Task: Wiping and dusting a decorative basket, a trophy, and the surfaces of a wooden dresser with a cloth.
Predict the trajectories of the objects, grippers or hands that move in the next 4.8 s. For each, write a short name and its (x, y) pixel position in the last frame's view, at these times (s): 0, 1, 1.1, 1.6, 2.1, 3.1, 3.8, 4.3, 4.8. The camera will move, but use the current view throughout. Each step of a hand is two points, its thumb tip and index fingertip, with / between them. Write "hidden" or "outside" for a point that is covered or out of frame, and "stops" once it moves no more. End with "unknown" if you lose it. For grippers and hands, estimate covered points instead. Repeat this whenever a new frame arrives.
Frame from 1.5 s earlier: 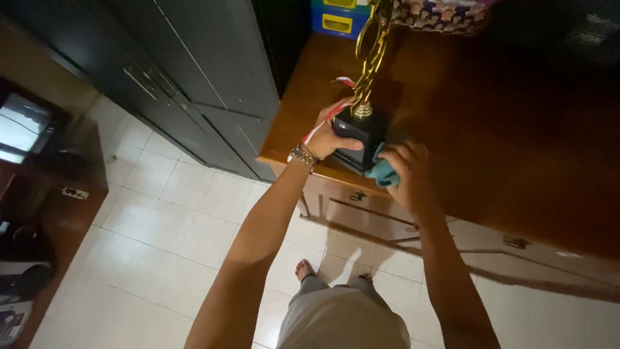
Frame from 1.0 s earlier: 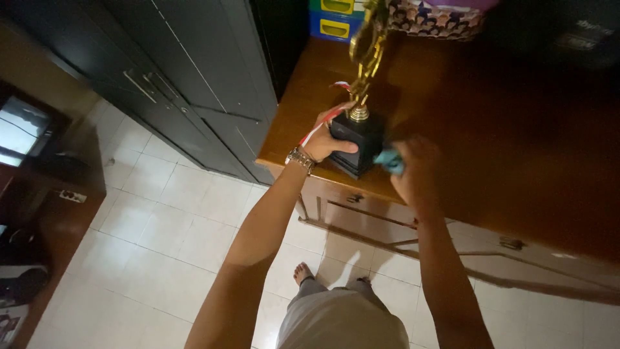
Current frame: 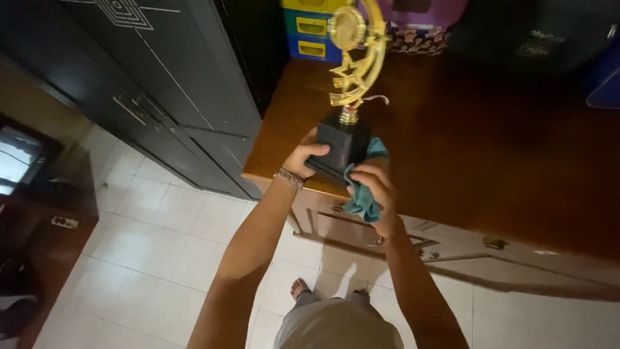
gold trophy with black base: (350, 101) (339, 109) (338, 108) (346, 113) (347, 115) (364, 97) (384, 99) (372, 100) (402, 137)
teal cleaning cloth: (365, 190) (395, 179) (389, 189) (354, 206) (355, 207) (385, 165) (418, 161) (419, 160) (412, 165)
left hand: (333, 151)/(337, 130) (323, 159)/(336, 145) (322, 158)/(335, 148) (328, 166)/(342, 137) (325, 167)/(341, 129) (362, 147)/(358, 106) (388, 156)/(370, 117) (384, 150)/(352, 113) (396, 176)/(375, 134)
right hand: (346, 186)/(350, 175) (390, 166)/(394, 157) (383, 171)/(385, 161) (348, 201)/(341, 191) (350, 203)/(341, 192) (378, 170)/(385, 145) (386, 160)/(411, 134) (427, 152)/(455, 165) (400, 160)/(411, 139)

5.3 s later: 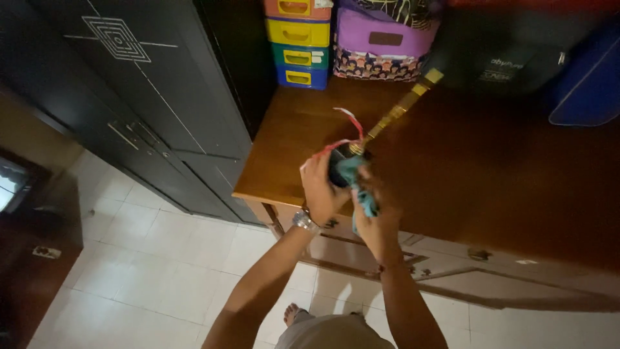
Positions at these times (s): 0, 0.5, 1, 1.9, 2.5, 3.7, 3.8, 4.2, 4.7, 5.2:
gold trophy with black base: (364, 142) (331, 130) (330, 135) (337, 130) (341, 136) (417, 123) (424, 121) (426, 109) (367, 21) outside
teal cleaning cloth: (358, 184) (384, 177) (417, 178) (376, 194) (379, 211) (414, 173) stops
left hand: (352, 187)/(333, 149) (341, 137)/(355, 148) (329, 136)/(349, 146) (355, 155)/(355, 147) (349, 177)/(351, 173) (378, 160)/(371, 149) (385, 161)/(383, 141) (365, 147)/(345, 121) (328, 100)/(313, 84) outside
right hand: (355, 186)/(363, 169) (367, 201)/(366, 188) (441, 163)/(437, 170) (352, 199)/(354, 192) (398, 176)/(390, 167) (367, 138)/(387, 113) (377, 126)/(386, 110) (384, 124)/(389, 101) (346, 100)/(371, 46) outside

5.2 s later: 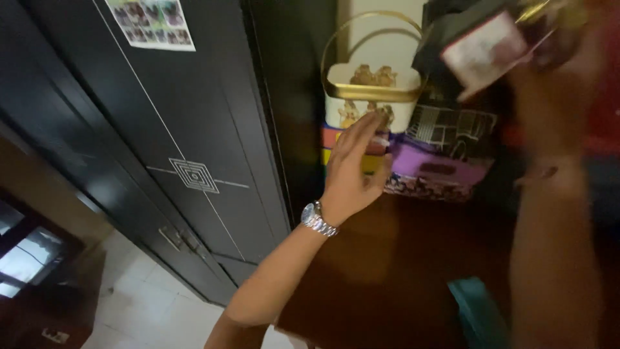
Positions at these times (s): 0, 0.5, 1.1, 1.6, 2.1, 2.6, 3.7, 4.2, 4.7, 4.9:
gold trophy with black base: (518, 29) outside (372, 2) (367, 8) (367, 33) hidden hidden hidden hidden hidden
teal cleaning cloth: (479, 312) (479, 312) (479, 312) (479, 312) (479, 312) (474, 328) (333, 231) (345, 304) (452, 320) outside
left hand: (388, 155)/(381, 117) (394, 113)/(389, 76) (392, 106)/(388, 78) (393, 103)/(390, 77) (391, 107)/(387, 76) (432, 159)/(424, 130) (313, 313)/(307, 288) (303, 334)/(306, 315) outside/(428, 338) outside
right hand: (500, 50)/(548, 15) outside (368, 56)/(370, 37) (365, 67)/(369, 56) unknown

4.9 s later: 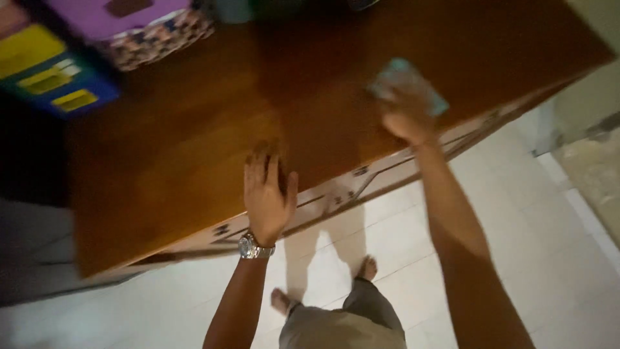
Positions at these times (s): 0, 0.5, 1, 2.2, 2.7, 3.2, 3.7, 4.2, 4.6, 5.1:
teal cleaning cloth: (407, 87) (407, 109) (386, 13) outside (482, 5) outside (399, 59) (434, 83) (460, 86) (490, 91)
blue bag with yellow piping: outside outside outside outside (411, 83) (417, 102) (419, 105) (416, 95) stops
left hand: (295, 172)/(278, 151) (364, 134)/(336, 110) (342, 121)/(309, 104) outside (433, 76)/(390, 74) (420, 114)/(373, 94) (453, 134)/(397, 113) (449, 134)/(393, 114) (441, 137)/(389, 112) (469, 159)/(461, 104)
right hand: (405, 86)/(415, 80) (384, 122)/(373, 112) (360, 36)/(355, 40) outside (463, 22)/(460, 1) (427, 9)/outside (385, 91)/(368, 78) (437, 102)/(416, 102) (463, 111)/(433, 106) (493, 102)/(484, 80)

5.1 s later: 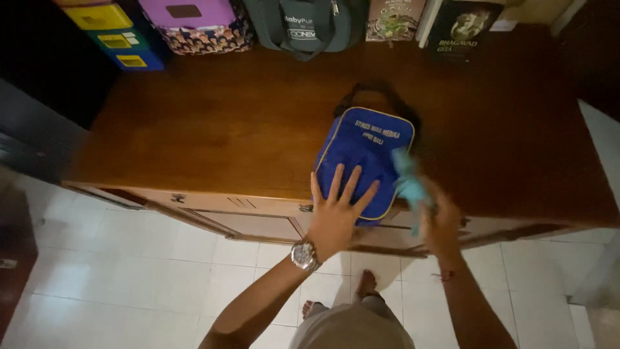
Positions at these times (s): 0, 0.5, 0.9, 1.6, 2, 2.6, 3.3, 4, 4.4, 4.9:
teal cleaning cloth: (411, 186) (456, 178) (424, 143) (372, 138) (398, 140) (416, 149) (491, 175) (345, 150) (353, 62) (421, 130)
blue bag with yellow piping: (365, 163) (367, 140) (366, 162) (368, 165) (364, 160) (369, 158) (380, 118) (235, 108) (229, 126) (314, 97)
left hand: (373, 240)/(376, 185) (325, 176)/(330, 178) (345, 198)/(315, 162) (359, 208)/(325, 165) (360, 208)/(325, 165) (363, 205)/(329, 162) (356, 163)/(346, 144) (230, 174)/(233, 155) (219, 198)/(222, 176) (272, 150)/(286, 136)
right hand: (424, 200)/(426, 177) (468, 179)/(483, 162) (424, 159)/(433, 137) (363, 150)/(363, 145) (404, 161)/(397, 141) (425, 171)/(420, 153) (507, 171)/(511, 170) (344, 181)/(327, 165) (333, 81)/(337, 71) (409, 119)/(416, 124)

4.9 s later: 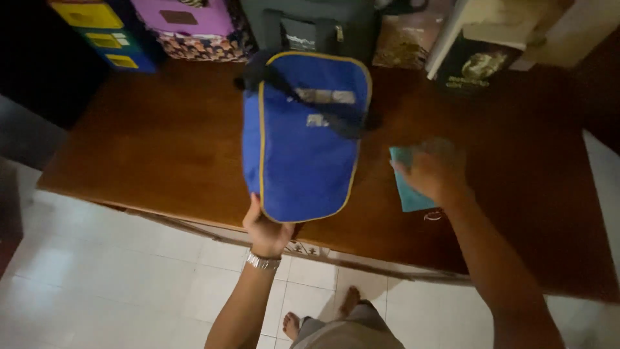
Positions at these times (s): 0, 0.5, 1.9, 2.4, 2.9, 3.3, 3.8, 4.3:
teal cleaning cloth: (417, 178) (428, 177) (423, 173) (464, 133) (532, 136) (538, 95) (554, 74) (542, 210)
blue bag with yellow piping: (303, 136) (405, 64) (402, 45) stops
left hand: (252, 188)/(270, 172) (351, 100)/(338, 96) (407, 113)/(399, 97) (449, 127)/(441, 119) (486, 131)/(481, 120) (483, 145)/(476, 126) (480, 137)/(466, 128) (469, 149)/(474, 129)
right hand: (404, 166)/(412, 169) (405, 91)/(424, 73) (405, 178)/(412, 154) (437, 146)/(442, 133) (503, 140)/(497, 118) (518, 93)/(518, 78) (541, 79)/(541, 81) (520, 230)/(509, 201)

